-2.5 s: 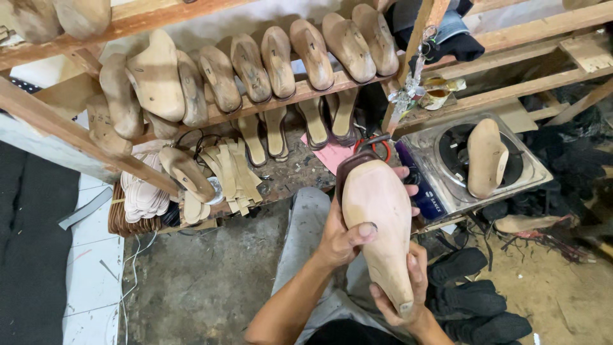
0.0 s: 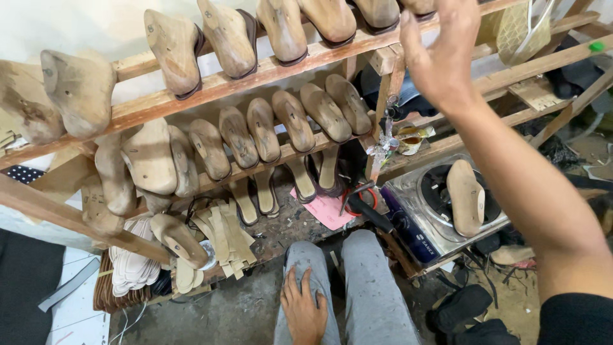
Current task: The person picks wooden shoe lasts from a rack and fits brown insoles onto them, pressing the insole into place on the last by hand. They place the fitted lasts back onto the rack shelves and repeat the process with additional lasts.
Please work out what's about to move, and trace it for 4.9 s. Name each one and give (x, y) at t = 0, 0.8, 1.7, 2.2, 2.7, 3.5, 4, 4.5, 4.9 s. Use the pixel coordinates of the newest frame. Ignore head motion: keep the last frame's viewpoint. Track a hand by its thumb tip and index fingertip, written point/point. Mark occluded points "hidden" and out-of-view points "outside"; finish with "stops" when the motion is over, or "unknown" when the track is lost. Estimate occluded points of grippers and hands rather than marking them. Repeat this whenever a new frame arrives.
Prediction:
wooden shoe last with brown insole: (419, 7) (419, 7) (419, 7) hidden hidden (293, 201) (104, 130) (118, 65) (127, 72)
left hand: (319, 293)/(305, 267) (324, 287)/(303, 251) (323, 287)/(303, 250) (322, 287)/(301, 253) (321, 286)/(299, 253) (337, 278)/(270, 226) (186, 173)/(98, 149) (105, 9)/(114, 16) (127, 27)/(131, 39)

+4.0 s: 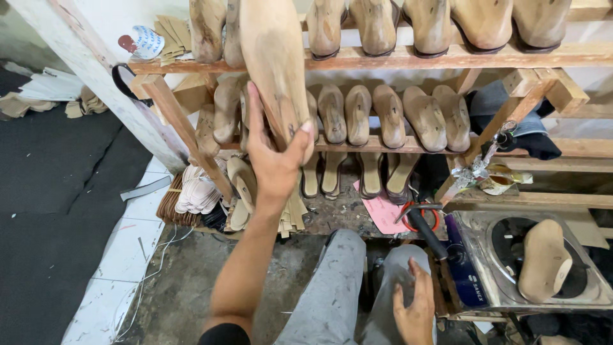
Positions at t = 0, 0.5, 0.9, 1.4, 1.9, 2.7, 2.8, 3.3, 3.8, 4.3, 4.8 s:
wooden shoe last with brown insole: (275, 67) (286, 21) (289, 29) (286, 41) (286, 41) (286, 41) (286, 41) (286, 41) (286, 41) (286, 41) hidden
wooden shoe last: (233, 36) (233, 36) (233, 36) (245, 36) (242, 47) (370, 261) (384, 264) (389, 283) (392, 291) (402, 296) (390, 290)
brown insole with tan underside: (371, 175) (371, 175) (371, 175) (371, 175) (371, 175) (371, 175) (371, 175) (371, 175) (371, 175) (369, 184) (329, 234)
left hand: (308, 126)/(252, 83) outside outside/(291, 3) (254, 13)/(241, 19) (242, 24)/(225, 5) (356, 294)/(346, 258) (346, 288)/(338, 258) (339, 271)/(338, 260) (370, 186)/(366, 173) (376, 176)/(363, 177) (334, 252)/(330, 225)
right hand: (399, 285)/(413, 258) (398, 295)/(405, 272) (397, 296)/(403, 274) (399, 294)/(404, 272) (399, 296)/(404, 275) (369, 306)/(385, 264) (383, 306)/(395, 261) (422, 294)/(447, 275) (438, 315)/(455, 297) (448, 322)/(464, 305) (455, 311)/(463, 291)

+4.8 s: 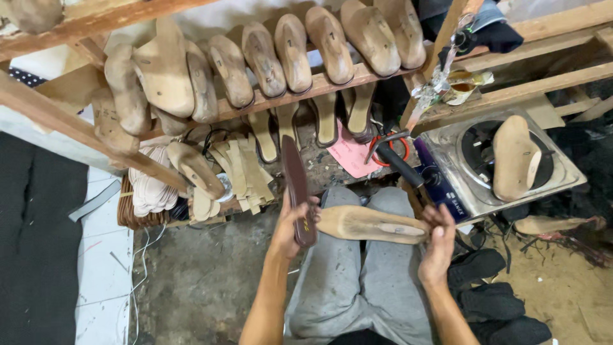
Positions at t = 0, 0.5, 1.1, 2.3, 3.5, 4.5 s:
wooden shoe last: (372, 225) (348, 225) (360, 228) (366, 208) (350, 233) (332, 189)
brown insole with tan underside: (298, 190) (303, 181) (302, 195) (304, 220) (323, 193) hidden
left hand: (307, 206)/(296, 180) (309, 210)/(294, 175) (312, 205)/(297, 172) (278, 209)/(309, 189) (349, 246)/(361, 203) (302, 158)/(340, 155)
right hand: (436, 226)/(440, 205) (374, 250)/(356, 207) (390, 256)/(371, 215) (375, 243)/(381, 202) (350, 278)/(372, 239) (364, 250)/(372, 217)

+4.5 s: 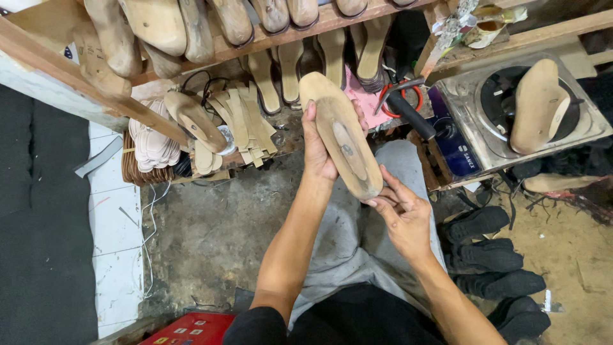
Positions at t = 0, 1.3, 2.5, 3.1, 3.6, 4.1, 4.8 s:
wooden shoe last: (340, 136) (364, 163) (374, 165) (367, 175) (367, 175) (368, 174) (380, 172)
brown insole with tan underside: hidden (335, 141) (370, 156) (365, 167) (364, 167) (365, 165) (378, 162)
left hand: (308, 102)/(349, 100) (372, 168)/(371, 128) (336, 160)/(318, 131) (334, 185)/(324, 156) (332, 188)/(322, 159) (333, 184)/(324, 154) (347, 177)/(339, 148)
right hand: (371, 200)/(381, 167) (395, 223)/(366, 196) (395, 183)/(359, 157) (372, 139)/(363, 132) (320, 107)/(323, 107) (316, 111)/(317, 102) (357, 140)/(355, 139)

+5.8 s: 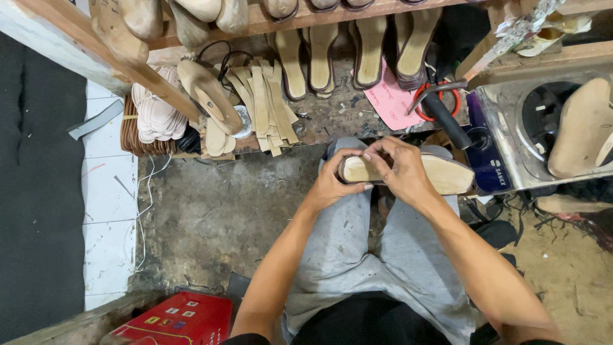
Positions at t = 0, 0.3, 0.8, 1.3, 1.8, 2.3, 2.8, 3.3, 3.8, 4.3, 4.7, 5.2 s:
wooden shoe last: (410, 178) (409, 179) (410, 179) (409, 177) (400, 177) (399, 177) (406, 174) (405, 172) (401, 176) (396, 174) (398, 150) (431, 200)
brown insole with tan underside: (407, 172) (406, 172) (406, 173) (408, 171) (402, 168) (401, 166) (404, 167) (405, 166) (403, 166) (396, 168) (377, 118) (433, 121)
black-handled cobbler's hammer: (445, 118) (445, 118) (445, 118) (445, 118) (439, 106) (421, 161) (406, 173) (404, 171) (421, 153) (440, 107) (451, 115) (451, 115)
left hand: (369, 187)/(360, 154) (367, 188)/(359, 155) (366, 188)/(358, 155) (365, 183)/(358, 151) (366, 182)/(360, 149) (368, 182)/(362, 148) (367, 181)/(360, 149) (368, 180)/(361, 148) (366, 178)/(359, 144) (405, 183)/(452, 165) (416, 170)/(410, 116) (453, 209)/(477, 144)
right hand: (369, 157)/(370, 153) (367, 158)/(367, 154) (367, 157)/(367, 154) (362, 169)/(359, 153) (436, 128)/(449, 97) (407, 173)/(414, 172) (396, 184)/(400, 161) (396, 182)/(401, 164) (412, 166)/(418, 167) (439, 125)/(452, 112) (459, 212)/(454, 161) (406, 252)/(464, 242)

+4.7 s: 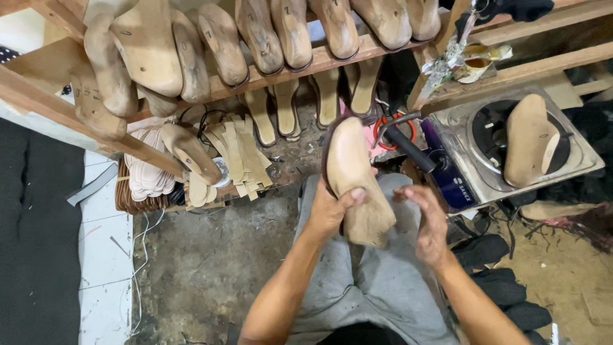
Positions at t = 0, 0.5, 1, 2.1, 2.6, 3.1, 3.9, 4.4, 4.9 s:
wooden shoe last: (356, 182) (385, 226) (497, 163) hidden outside outside outside hidden hidden
brown insole with tan underside: (328, 158) (368, 157) (479, 82) hidden hidden hidden hidden hidden hidden
left hand: (367, 199)/(359, 152) (382, 234)/(404, 173) (388, 185)/(365, 125) (334, 222)/(322, 198) (339, 217)/(307, 184) (328, 205)/(301, 181) (230, 169)/(222, 148) outside outside
right hand: (415, 234)/(404, 187) (377, 279)/(419, 263) (449, 234)/(516, 220) unknown

